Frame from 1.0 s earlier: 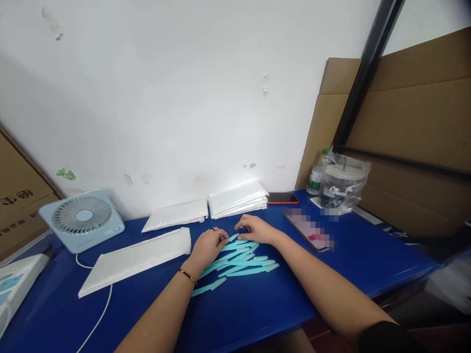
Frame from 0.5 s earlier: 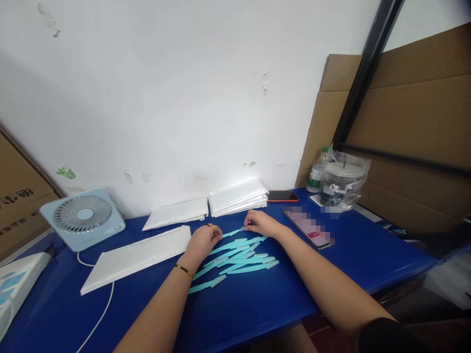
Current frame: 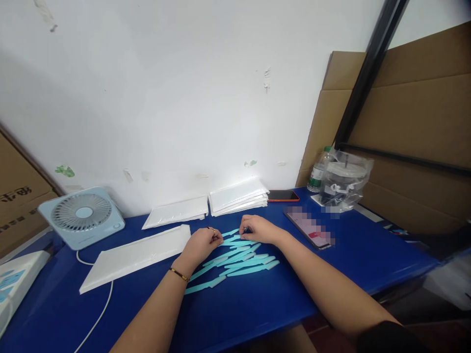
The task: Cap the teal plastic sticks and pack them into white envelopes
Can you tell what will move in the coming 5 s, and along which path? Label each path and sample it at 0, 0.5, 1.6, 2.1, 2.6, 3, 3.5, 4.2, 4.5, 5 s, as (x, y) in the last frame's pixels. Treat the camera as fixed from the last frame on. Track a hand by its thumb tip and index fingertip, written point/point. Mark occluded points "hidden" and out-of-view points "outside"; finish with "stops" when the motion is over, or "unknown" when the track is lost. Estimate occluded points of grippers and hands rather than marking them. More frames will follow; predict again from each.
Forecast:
teal plastic stick: hidden hidden (242, 239) (252, 230) (232, 240) (233, 238) hidden hidden hidden hidden
teal plastic stick: hidden hidden hidden hidden hidden hidden (228, 253) (233, 239) (228, 235) hidden
left hand: (224, 240)/(222, 244) (226, 242)/(223, 245) (219, 240)/(218, 244) (226, 241)/(222, 241) (224, 242)/(224, 245) (220, 240)/(219, 245) (224, 244)/(222, 245) (225, 244)/(223, 247) (221, 240)/(219, 237) (232, 245)/(231, 242)
right hand: (242, 238)/(241, 236) (243, 236)/(242, 235) (253, 234)/(253, 231) (266, 226)/(261, 220) (244, 239)/(241, 238) (251, 235)/(248, 235) (243, 250)/(243, 246) (247, 235)/(245, 235) (256, 240)/(254, 235) (252, 239)/(251, 238)

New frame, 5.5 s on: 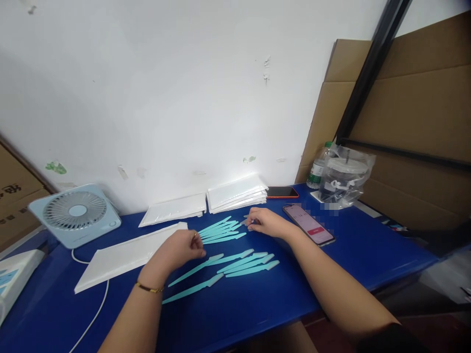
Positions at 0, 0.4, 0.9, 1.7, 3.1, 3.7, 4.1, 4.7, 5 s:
teal plastic stick: (247, 265) (247, 265) (247, 265) (247, 265) (247, 265) (247, 265) (249, 264) (233, 237) (226, 236)
teal plastic stick: (240, 263) (240, 263) (240, 263) (240, 263) (244, 261) (232, 236) hidden hidden hidden
teal plastic stick: (230, 259) (230, 259) (230, 259) (224, 239) hidden hidden hidden hidden hidden
teal plastic stick: (197, 269) (225, 240) (228, 235) hidden hidden hidden hidden hidden hidden
left hand: (206, 255)/(203, 252) (207, 252)/(204, 256) (219, 240)/(217, 243) (214, 240)/(211, 239) (233, 256)/(231, 250) (219, 239)/(217, 243) (238, 264)/(235, 262) (219, 241)/(218, 244) (218, 241)/(215, 236)
right hand: (251, 228)/(248, 228) (241, 242)/(236, 234) (253, 226)/(249, 222) (251, 230)/(251, 227) (250, 225)/(250, 223) (248, 236)/(250, 238) (251, 221)/(248, 219) (248, 233)/(247, 235) (251, 225)/(251, 223)

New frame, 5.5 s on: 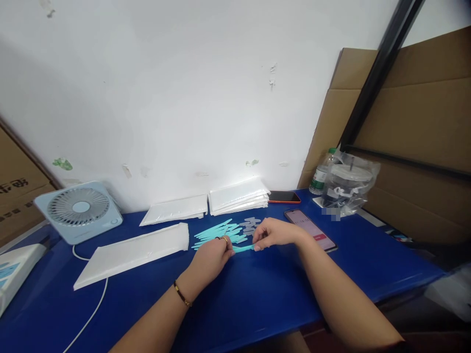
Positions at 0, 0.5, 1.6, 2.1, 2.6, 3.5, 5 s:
teal plastic stick: (239, 249) (218, 230) hidden hidden hidden hidden hidden
teal plastic stick: hidden hidden (232, 218) (225, 224) (218, 233) stops
left hand: (233, 253)/(232, 256) (215, 229)/(216, 236) (222, 236)/(219, 222) (234, 263)/(235, 246) (221, 245)/(224, 248) (215, 229)/(213, 238) (211, 235)/(210, 239)
right hand: (257, 249)/(256, 248) (256, 212)/(252, 211) (252, 212)/(250, 213) (243, 223)/(241, 220) (250, 221)/(249, 221) (245, 224)/(244, 221) (244, 224)/(244, 224)

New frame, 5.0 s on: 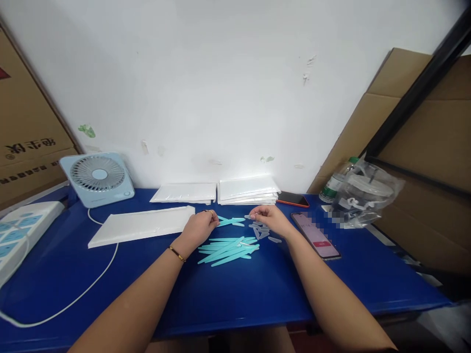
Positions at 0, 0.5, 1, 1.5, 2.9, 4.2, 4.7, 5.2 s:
left hand: (217, 221)/(216, 225) (223, 223)/(222, 222) (227, 237)/(225, 241) (228, 226)/(223, 238) (227, 232)/(227, 235) (223, 229)/(223, 233) (228, 231)/(231, 228) (230, 234)/(227, 240)
right hand: (252, 216)/(251, 217) (245, 219)/(243, 217) (255, 225)/(253, 226) (251, 218)/(247, 218) (262, 239)/(258, 238) (255, 227)/(251, 228) (255, 228)/(252, 225) (263, 232)/(261, 230)

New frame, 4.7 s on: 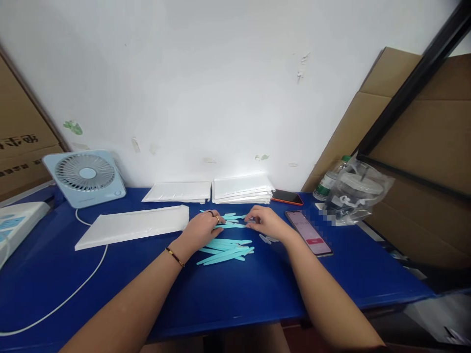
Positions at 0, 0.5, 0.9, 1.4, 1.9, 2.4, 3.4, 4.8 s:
clear plastic cap: hidden (251, 222) (250, 210) (247, 215) (247, 216) hidden hidden hidden
left hand: (222, 230)/(224, 227) (223, 233)/(220, 239) (222, 222)/(214, 230) (222, 224)/(211, 232) (219, 220)/(216, 223) (227, 245)/(222, 244) (227, 228)/(227, 239) (226, 224)/(223, 227)
right hand: (249, 227)/(246, 224) (256, 231)/(255, 228) (256, 216)/(255, 212) (253, 214)/(251, 211) (248, 219)/(246, 215) (260, 232)/(258, 231) (238, 229)/(236, 231) (248, 215)/(250, 215)

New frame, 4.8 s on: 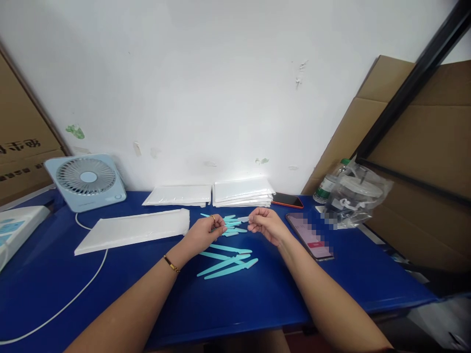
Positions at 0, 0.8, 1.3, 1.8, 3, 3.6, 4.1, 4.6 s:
clear plastic cap: hidden hidden hidden hidden hidden (265, 223) (255, 228) (251, 216)
left hand: (227, 227)/(224, 230) (228, 251)/(226, 249) (224, 227)/(220, 233) (225, 229)/(219, 236) (223, 231)/(221, 234) (225, 239)/(226, 234) (228, 244)/(224, 247) (225, 228)/(221, 230)
right hand: (249, 219)/(251, 219) (262, 228)/(260, 227) (256, 221)/(251, 220) (248, 228)/(242, 227) (251, 231)/(251, 228) (263, 218)/(257, 215) (260, 227)/(258, 226) (252, 212)/(255, 213)

